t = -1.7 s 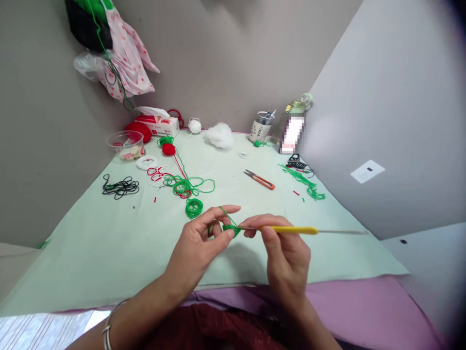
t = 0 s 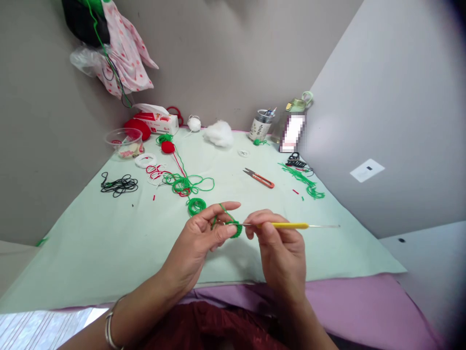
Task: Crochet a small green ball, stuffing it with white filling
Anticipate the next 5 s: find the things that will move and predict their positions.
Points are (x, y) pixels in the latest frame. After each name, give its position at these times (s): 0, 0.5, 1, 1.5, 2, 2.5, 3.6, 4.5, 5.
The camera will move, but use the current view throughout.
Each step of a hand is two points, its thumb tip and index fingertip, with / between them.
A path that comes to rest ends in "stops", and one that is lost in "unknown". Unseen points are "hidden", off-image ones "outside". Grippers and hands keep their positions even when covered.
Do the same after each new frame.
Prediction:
yellow-handled crochet hook: (289, 226) (287, 217) (309, 248) (297, 233) (304, 235) (286, 254) (305, 250) (296, 244) (294, 238)
right hand: (262, 221)/(251, 225) (270, 216)/(253, 222) (266, 234)/(254, 235) (262, 227)/(251, 229) (271, 225)/(258, 225) (253, 231)/(245, 223) (261, 236)/(249, 234) (258, 229)/(246, 229) (255, 226)/(245, 226)

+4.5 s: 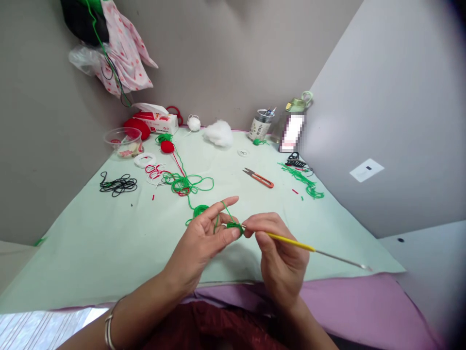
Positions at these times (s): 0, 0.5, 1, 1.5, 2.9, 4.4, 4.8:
yellow-handled crochet hook: (296, 244) (294, 238) (271, 258) (288, 220) (264, 278) (301, 252) (306, 237)
left hand: (245, 227)/(239, 197) (247, 224)/(245, 206) (245, 219)/(240, 195) (245, 230)/(247, 209) (246, 225)/(236, 200) (237, 224)/(238, 209) (238, 221)/(241, 202)
right hand: (258, 229)/(245, 229) (255, 226)/(244, 226) (247, 227)/(238, 220) (262, 216)/(253, 217) (247, 239)/(235, 233) (260, 238)/(248, 231) (271, 227)/(258, 226)

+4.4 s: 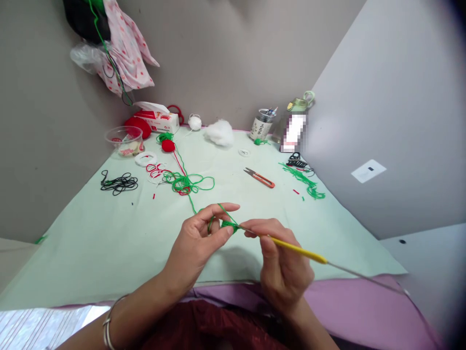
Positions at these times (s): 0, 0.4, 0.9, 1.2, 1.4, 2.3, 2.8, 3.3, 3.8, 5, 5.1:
yellow-handled crochet hook: (303, 252) (307, 236) (304, 237) (289, 221) (290, 218) (265, 269) (292, 222) (289, 217) (293, 251) (290, 217) (286, 215)
small green crochet piece: (229, 227) (234, 227) (232, 223) (239, 230) (237, 231) (238, 237) (239, 229) (238, 231) (237, 230) (235, 235) (236, 235)
left hand: (238, 224)/(239, 208) (239, 220)/(242, 201) (238, 218)/(243, 207) (238, 223)/(242, 207) (237, 224)/(240, 209) (247, 222)/(244, 202) (239, 223)/(243, 206) (238, 224)/(242, 206) (241, 223)/(243, 206) (241, 228)/(250, 207) (242, 229)/(251, 207)
right hand: (261, 238)/(249, 230) (273, 227)/(259, 225) (265, 225)/(255, 220) (263, 218)/(252, 219) (271, 217)/(256, 221) (248, 234)/(238, 225) (266, 219)/(256, 218) (270, 216)/(253, 221) (259, 232)/(247, 227) (274, 214)/(262, 219) (274, 213)/(263, 221)

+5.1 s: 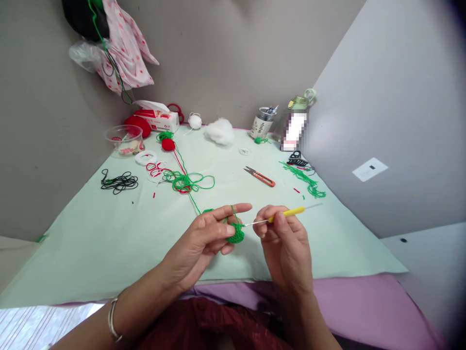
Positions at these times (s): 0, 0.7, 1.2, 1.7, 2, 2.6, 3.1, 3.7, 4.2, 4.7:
yellow-handled crochet hook: (287, 214) (302, 227) (298, 232) (302, 230) (293, 216) (312, 235) (302, 244) (297, 223) (296, 231) (302, 229)
left hand: (243, 228)/(252, 205) (241, 226)/(243, 208) (247, 225)/(247, 204) (244, 220)/(245, 204) (242, 223)/(246, 208) (244, 222)/(245, 202) (245, 220)/(249, 208) (241, 226)/(242, 207) (247, 225)/(244, 203) (243, 220)/(244, 202)
right hand: (275, 212)/(264, 219) (270, 222)/(256, 221) (266, 223)/(255, 223) (268, 222)/(257, 223) (270, 215)/(258, 218) (274, 225)/(260, 223) (262, 228)/(254, 221) (268, 220)/(255, 221) (266, 223)/(254, 223) (269, 222)/(259, 222)

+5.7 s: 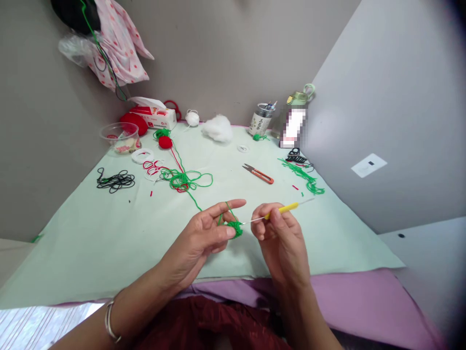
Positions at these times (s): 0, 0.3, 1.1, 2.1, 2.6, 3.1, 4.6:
yellow-handled crochet hook: (282, 210) (280, 211) (278, 204) (287, 213) (293, 213) (280, 267) (292, 235)
small green crochet piece: (235, 229) (247, 230) (255, 231) (245, 232) (235, 226) (238, 230) (235, 222)
left hand: (243, 228)/(246, 201) (241, 226)/(243, 207) (191, 196)/(213, 173) (249, 234)/(250, 202) (239, 228)/(243, 202) (243, 221)/(240, 197) (245, 223)/(240, 196)
right hand: (271, 209)/(259, 218) (270, 210)/(259, 216) (273, 202)/(263, 214) (272, 211)/(261, 215) (277, 212)/(261, 218) (254, 234)/(241, 226) (252, 223)/(243, 220)

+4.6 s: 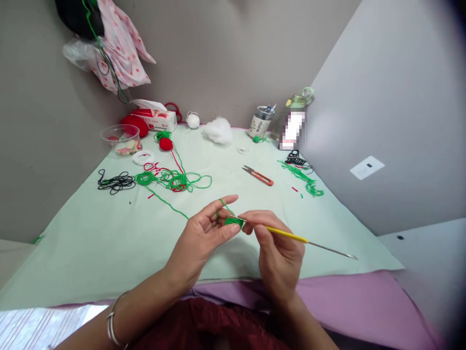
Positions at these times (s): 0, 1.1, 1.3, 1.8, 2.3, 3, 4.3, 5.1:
yellow-handled crochet hook: (290, 235) (269, 263) (311, 246) (292, 216) (308, 239) (285, 229) (278, 260) (295, 246)
small green crochet piece: (234, 223) (231, 224) (234, 222) (237, 228) (234, 223) (240, 228) (239, 232) (232, 225)
left hand: (245, 224)/(239, 197) (240, 222)/(235, 198) (242, 218)/(241, 199) (242, 222)/(241, 199) (243, 220)/(242, 200) (246, 222)/(246, 202) (246, 220)/(249, 208) (241, 224)/(240, 205)
right hand: (251, 224)/(242, 221) (246, 236)/(234, 227) (268, 228)/(258, 222) (275, 215)/(260, 217) (270, 226)/(259, 222) (259, 220)/(249, 220) (252, 233)/(244, 223) (256, 232)/(244, 225)

